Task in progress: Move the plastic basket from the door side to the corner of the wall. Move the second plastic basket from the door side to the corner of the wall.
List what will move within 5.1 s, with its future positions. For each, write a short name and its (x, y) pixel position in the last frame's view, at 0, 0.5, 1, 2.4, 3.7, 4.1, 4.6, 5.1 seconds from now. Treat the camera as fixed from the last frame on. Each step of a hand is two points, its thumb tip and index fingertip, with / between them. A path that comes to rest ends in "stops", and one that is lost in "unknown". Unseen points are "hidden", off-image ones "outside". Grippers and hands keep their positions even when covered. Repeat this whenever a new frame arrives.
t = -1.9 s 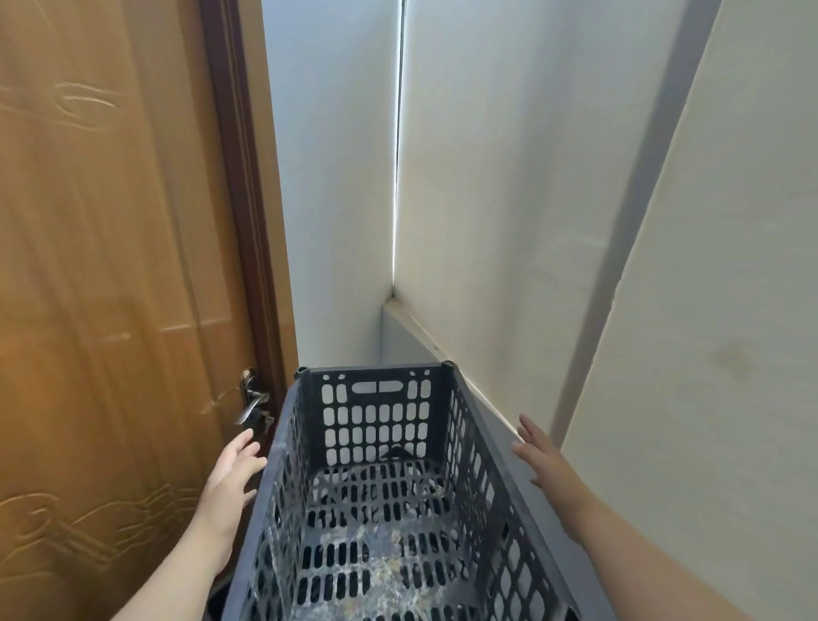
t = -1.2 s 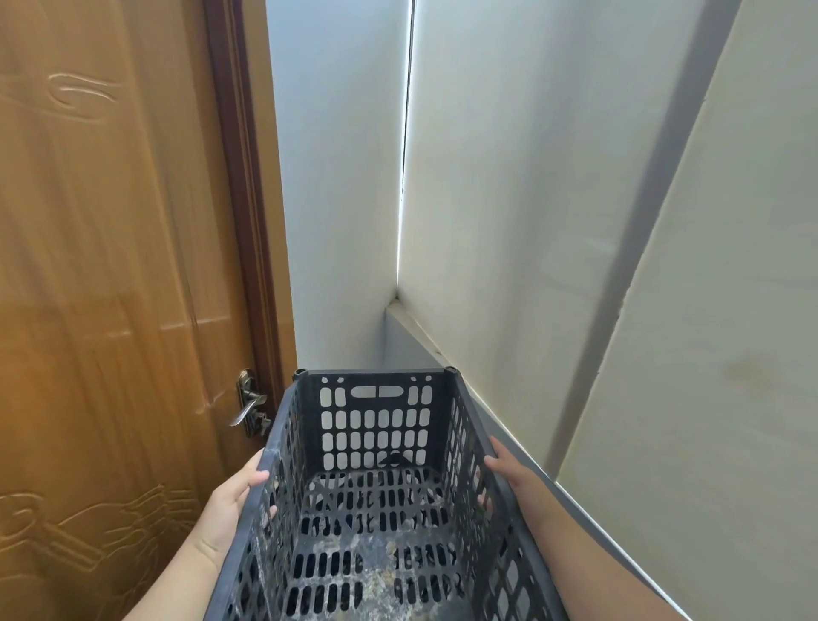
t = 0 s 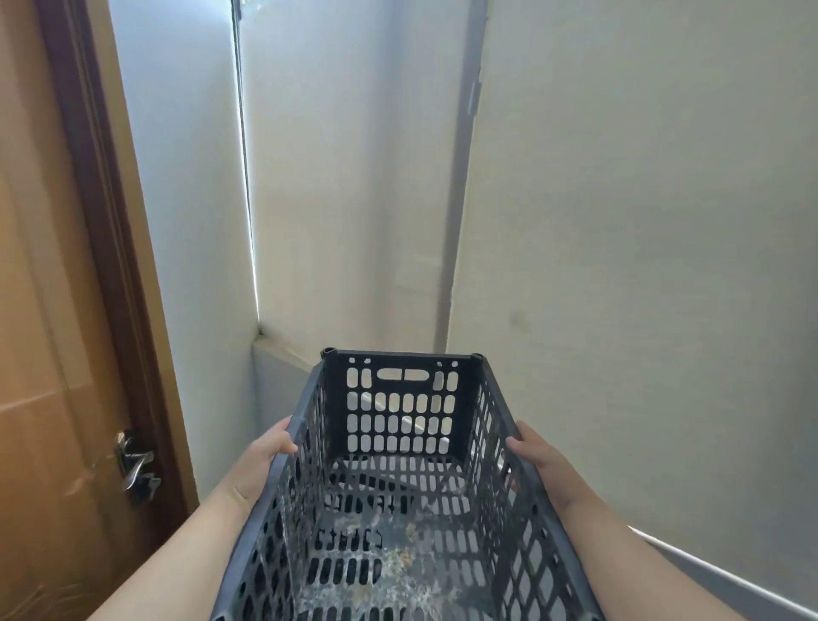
black plastic basket with dirty bottom and corner sockets: (400, 525) outside outside outside outside outside outside outside
left hand: (308, 442)/(325, 420) (475, 510)/(493, 479) outside/(685, 594) outside outside outside outside outside
right hand: (504, 442)/(489, 427) (735, 555)/(707, 526) outside outside outside outside outside outside

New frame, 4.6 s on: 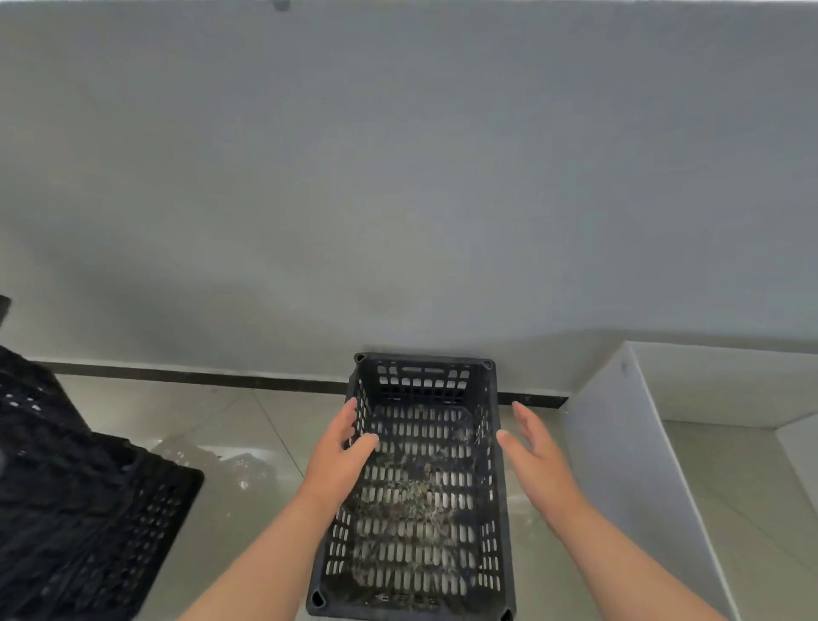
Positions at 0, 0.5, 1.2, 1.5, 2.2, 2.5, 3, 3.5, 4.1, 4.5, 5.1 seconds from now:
left hand: (374, 434)/(359, 396) (236, 196)/(237, 141) unknown
right hand: (500, 430)/(513, 399) (540, 149)/(535, 114) unknown

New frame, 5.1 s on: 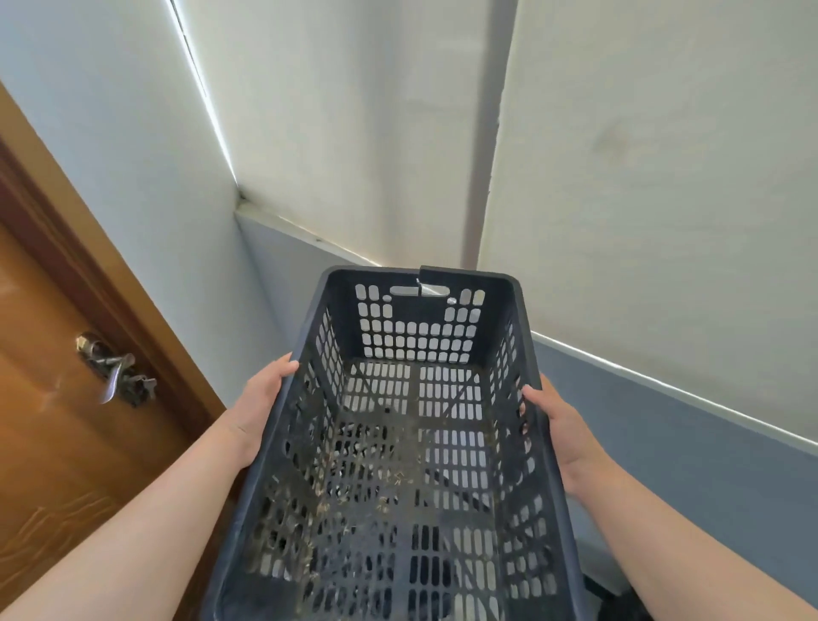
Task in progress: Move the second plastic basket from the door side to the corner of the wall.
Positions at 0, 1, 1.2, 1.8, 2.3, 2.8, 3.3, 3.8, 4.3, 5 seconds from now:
black plastic basket with cracked rim: (409, 467) outside outside outside outside outside outside outside outside outside
left hand: (300, 357)/(324, 364) (625, 505)/(612, 510) (787, 585)/(759, 579) outside outside outside outside outside outside outside
right hand: (524, 387)/(508, 368) outside outside outside outside outside outside outside outside outside

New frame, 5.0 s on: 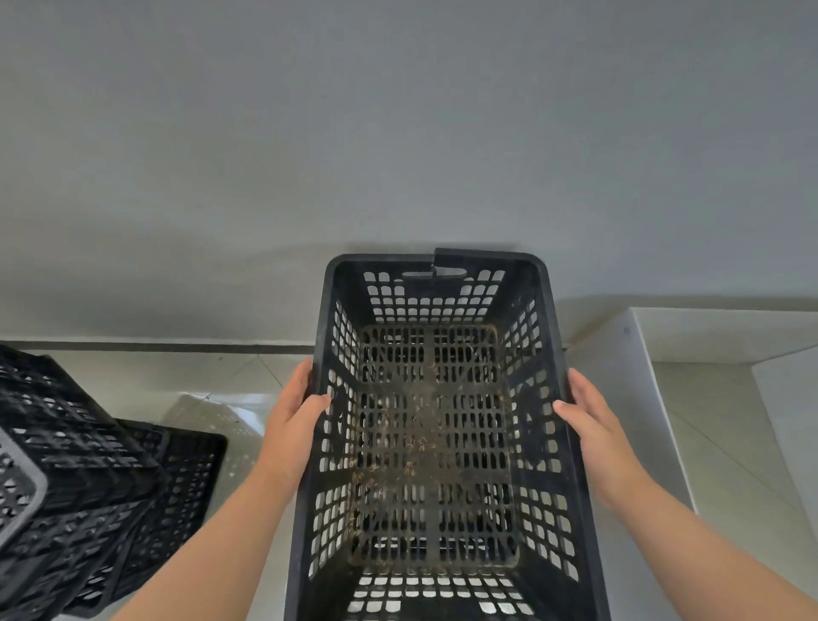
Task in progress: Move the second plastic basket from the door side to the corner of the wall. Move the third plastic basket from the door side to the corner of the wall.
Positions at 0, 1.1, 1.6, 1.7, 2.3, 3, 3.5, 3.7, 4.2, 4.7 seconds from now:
black plastic basket with cracked rim: (435, 435) (356, 618) (356, 618) (356, 618) (356, 618) hidden hidden hidden hidden hidden
black plastic basket with rounded gray rim: (38, 448) (38, 448) (38, 448) (38, 448) (38, 448) (38, 448) (38, 448) (38, 448) (45, 479) (45, 480)

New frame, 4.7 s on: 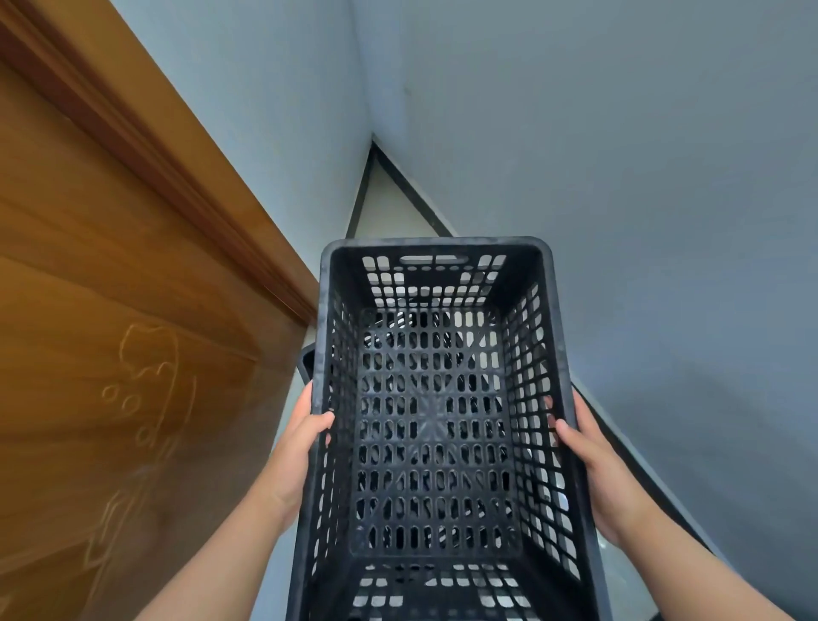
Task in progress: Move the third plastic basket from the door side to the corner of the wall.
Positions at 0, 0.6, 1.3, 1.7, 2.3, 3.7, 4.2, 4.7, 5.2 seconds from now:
black plastic basket with rounded gray rim: (435, 423) (442, 446) hidden hidden hidden hidden hidden hidden hidden
left hand: (329, 408)/(324, 376) (213, 414)/(249, 349) unknown
right hand: (552, 421)/(551, 376) (664, 444)/(659, 341) unknown

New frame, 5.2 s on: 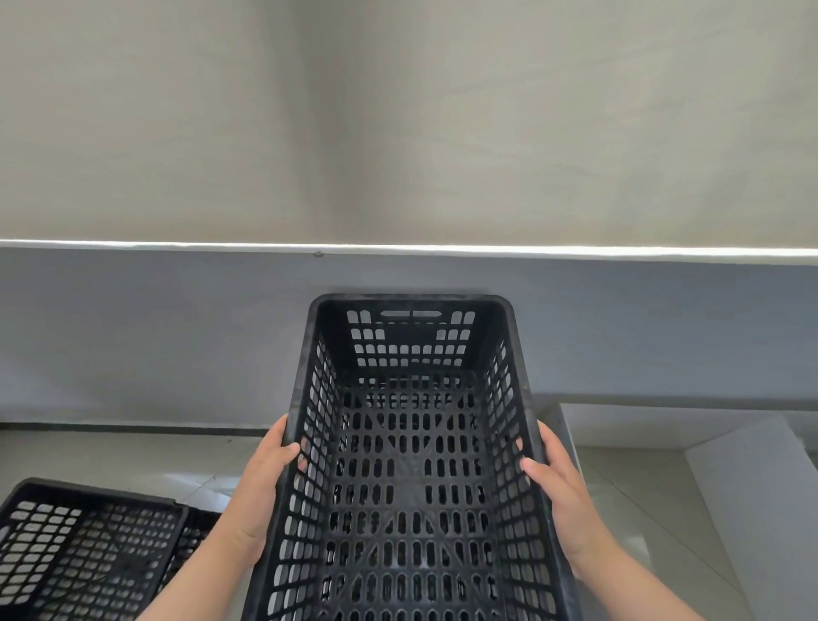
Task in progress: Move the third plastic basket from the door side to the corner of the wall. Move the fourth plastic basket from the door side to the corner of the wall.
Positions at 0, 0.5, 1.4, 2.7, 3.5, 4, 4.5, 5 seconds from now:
black plastic basket with rounded gray rim: (409, 467) (409, 479) (368, 533) hidden hidden hidden hidden hidden
left hand: (297, 442)/(303, 410) (293, 447)/(282, 407) (103, 307)/(104, 240) unknown
right hand: (522, 457)/(524, 419) (521, 459)/(532, 415) (524, 312)/(528, 241) unknown

